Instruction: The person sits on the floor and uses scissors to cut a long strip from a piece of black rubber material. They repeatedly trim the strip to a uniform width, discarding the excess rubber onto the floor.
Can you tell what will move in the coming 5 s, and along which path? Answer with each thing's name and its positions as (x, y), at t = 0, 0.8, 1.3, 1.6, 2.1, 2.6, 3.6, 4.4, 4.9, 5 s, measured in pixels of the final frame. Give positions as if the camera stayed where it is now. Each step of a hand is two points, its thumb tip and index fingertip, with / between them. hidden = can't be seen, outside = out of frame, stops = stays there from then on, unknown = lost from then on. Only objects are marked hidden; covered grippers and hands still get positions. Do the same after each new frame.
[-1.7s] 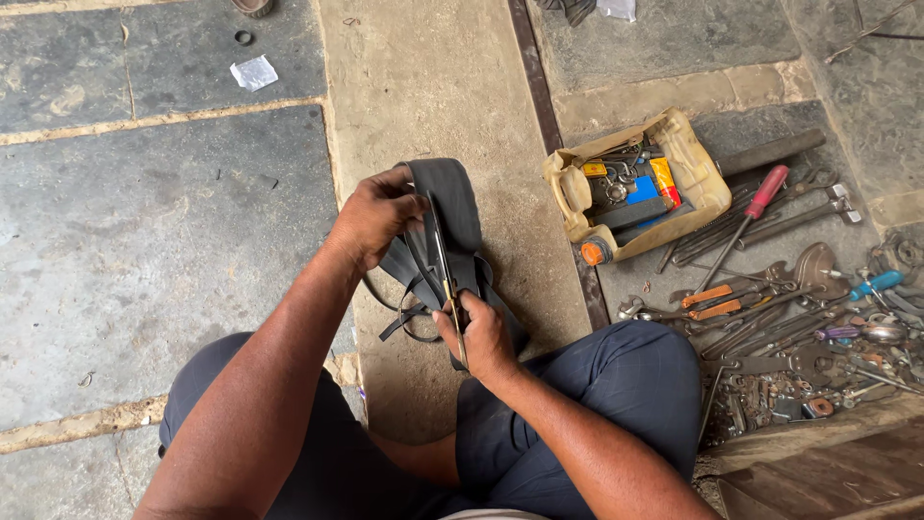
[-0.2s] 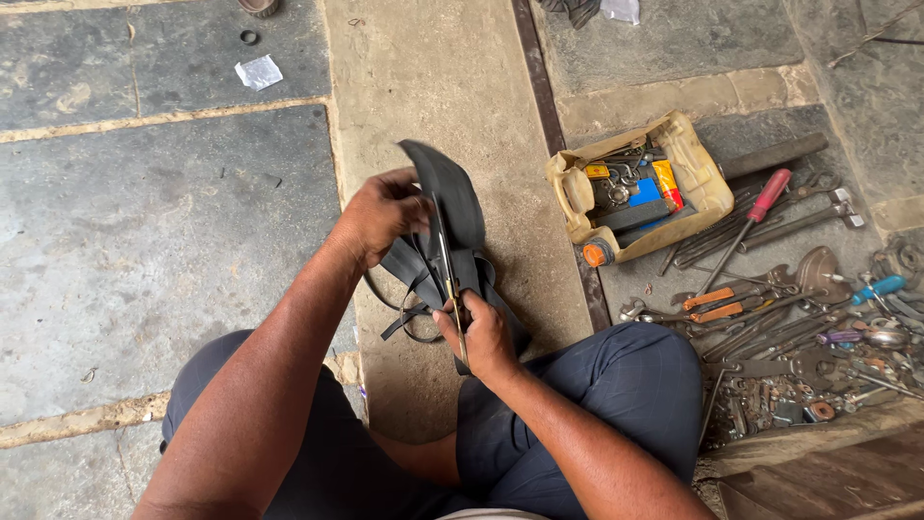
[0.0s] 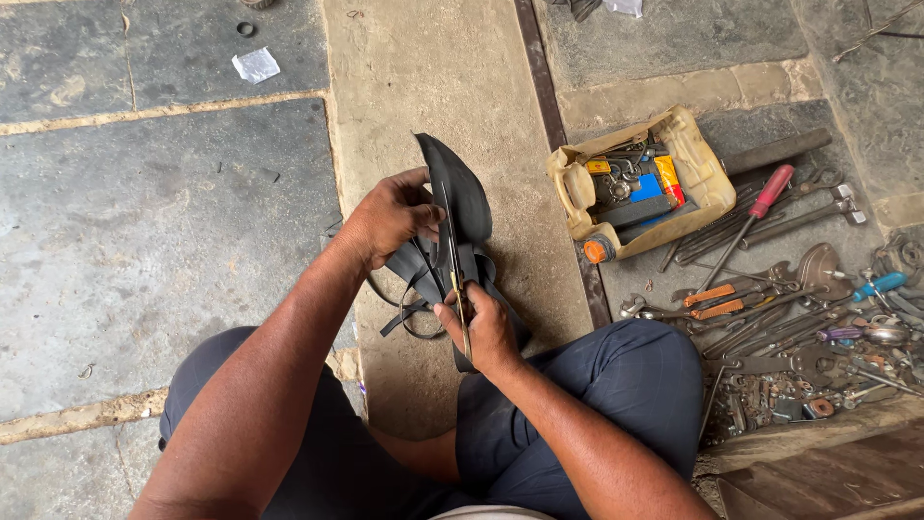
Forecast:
large brass-handled scissors: (455, 274) (455, 277) (451, 279) (453, 278) (453, 278) (452, 276) (452, 277) (521, 242) (526, 265) (526, 265)
wide black rubber piece: (462, 240) (463, 244) (460, 248) (462, 250) (461, 254) (461, 255) (461, 263) (454, 275) stops
long thin black rubber strip: (410, 293) (410, 296) (410, 295) (409, 296) (410, 295) (409, 294) (410, 296) (418, 272) (407, 247) (419, 249)
left hand: (440, 214)/(449, 184) (443, 214)/(449, 190) (432, 201)/(434, 181) (441, 208)/(435, 195) (433, 193)/(436, 203) (436, 197)/(433, 203) (438, 204)/(436, 209) (407, 174)/(408, 174) (286, 100)/(294, 97) (355, 137)/(344, 107)
right hand: (438, 309)/(451, 307) (440, 309)/(451, 309) (435, 310)/(449, 309) (438, 309)/(450, 308) (436, 311)/(449, 310) (438, 309)/(449, 311) (437, 310)/(450, 316) (500, 267)/(517, 230) (452, 240)/(454, 233) (473, 198)/(471, 193)

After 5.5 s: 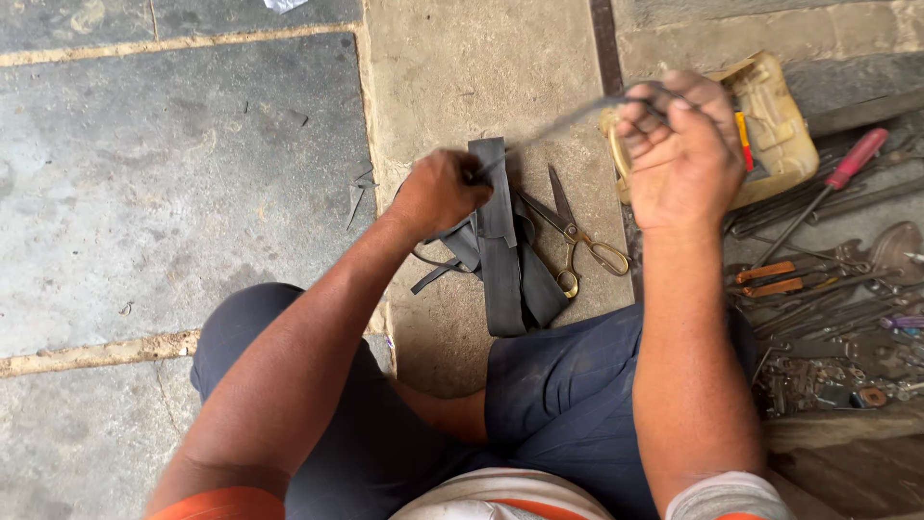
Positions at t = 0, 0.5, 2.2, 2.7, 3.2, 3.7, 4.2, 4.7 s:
wide black rubber piece: (500, 246) (500, 246) (500, 246) (500, 246) (500, 246) (477, 237) (481, 216) (474, 213)
long thin black rubber strip: (527, 143) (539, 156) outside outside outside (638, 36) stops
left hand: (490, 191)/(480, 183) (389, 169)/(391, 167) (461, 73)/(449, 72) (628, 9)/outside (472, 159)/(477, 133) (450, 220)/(433, 205) (474, 222)/(485, 202) (449, 148)/(465, 146)
right hand: (680, 104)/(680, 73) (783, 92)/(795, 70) outside unknown

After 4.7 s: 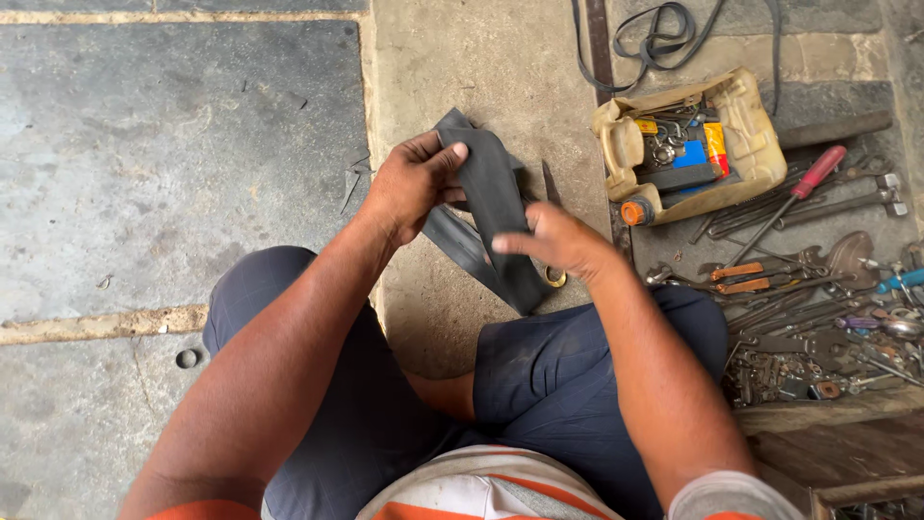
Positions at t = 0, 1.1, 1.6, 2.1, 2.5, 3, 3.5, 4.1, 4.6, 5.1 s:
large brass-handled scissors: (554, 209) (554, 209) (554, 209) (554, 209) (554, 209) (554, 209) (554, 209) (570, 222) (573, 215) (565, 208)
wide black rubber piece: (487, 205) (502, 193) (517, 189) (488, 192) (483, 193) (480, 193) (482, 197) (492, 193) (486, 192) (482, 198)
left hand: (464, 142)/(477, 143) (496, 202)/(489, 190) (517, 240)/(506, 234) (468, 150)/(486, 161) (480, 164)/(478, 169) (478, 191)/(482, 181) (468, 179)/(469, 165) (457, 152)/(461, 131) (463, 155)/(467, 124) (471, 165)/(470, 140)
right hand: (502, 222)/(490, 227) (557, 153)/(519, 159) (548, 159)/(539, 150) (494, 210)/(490, 196) (508, 194)/(487, 196) (500, 193)/(492, 186) (526, 203)/(526, 187) (582, 235)/(587, 232) (581, 243)/(592, 226) (552, 239)/(575, 216)

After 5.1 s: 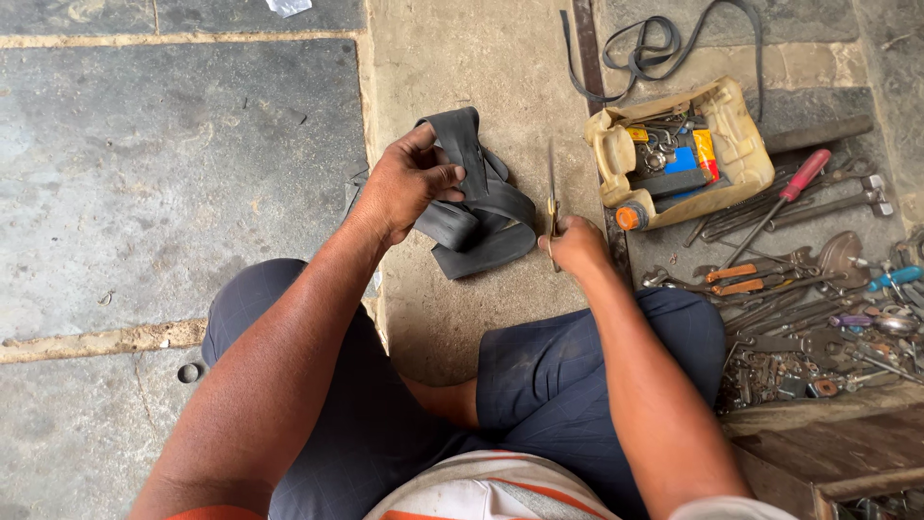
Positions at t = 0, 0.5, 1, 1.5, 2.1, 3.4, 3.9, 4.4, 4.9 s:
large brass-handled scissors: (552, 209) (495, 265) (497, 259) (497, 260) (494, 263) (489, 271) (489, 272) (487, 271) (490, 278)
left hand: (459, 167)/(458, 143) (438, 148)/(433, 117) (471, 184)/(472, 147) (474, 185)/(473, 150) (469, 186)/(468, 148) (463, 186)/(462, 174) (469, 203)/(469, 175) (463, 187)/(463, 177) (469, 200)/(470, 182)
right hand: (539, 240)/(561, 217) (491, 313)/(492, 297) (478, 300)/(489, 282) (475, 298)/(489, 285) (477, 299)/(491, 296) (474, 303)/(487, 301) stops

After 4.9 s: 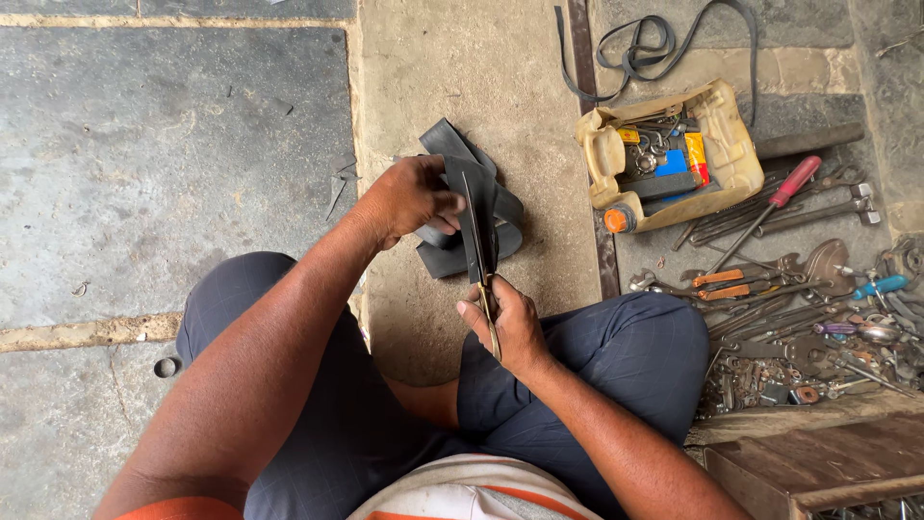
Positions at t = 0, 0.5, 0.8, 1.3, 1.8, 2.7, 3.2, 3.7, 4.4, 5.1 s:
large brass-handled scissors: (481, 277) (477, 274) (477, 274) (481, 271) (478, 274) (475, 267) (475, 260) stops
wide black rubber piece: (471, 202) (469, 201) (471, 200) (475, 200) (474, 200) (473, 208) (478, 196) (482, 198) (491, 204) (483, 202)
left hand: (461, 197)/(463, 179) (452, 175)/(448, 160) (452, 179)/(444, 152) (465, 199)/(463, 168) (460, 195)/(468, 178) (458, 199)/(457, 177) (451, 169)/(455, 152) (458, 183)/(464, 151) (464, 187)/(475, 156) (462, 180)/(473, 145)
right hand: (459, 305)/(474, 300) (462, 305)/(473, 303) (460, 305)/(472, 303) (460, 303)/(474, 300) (459, 304)/(473, 300) (454, 298)/(473, 292) (458, 293)/(472, 289) (462, 289)/(474, 289) stops

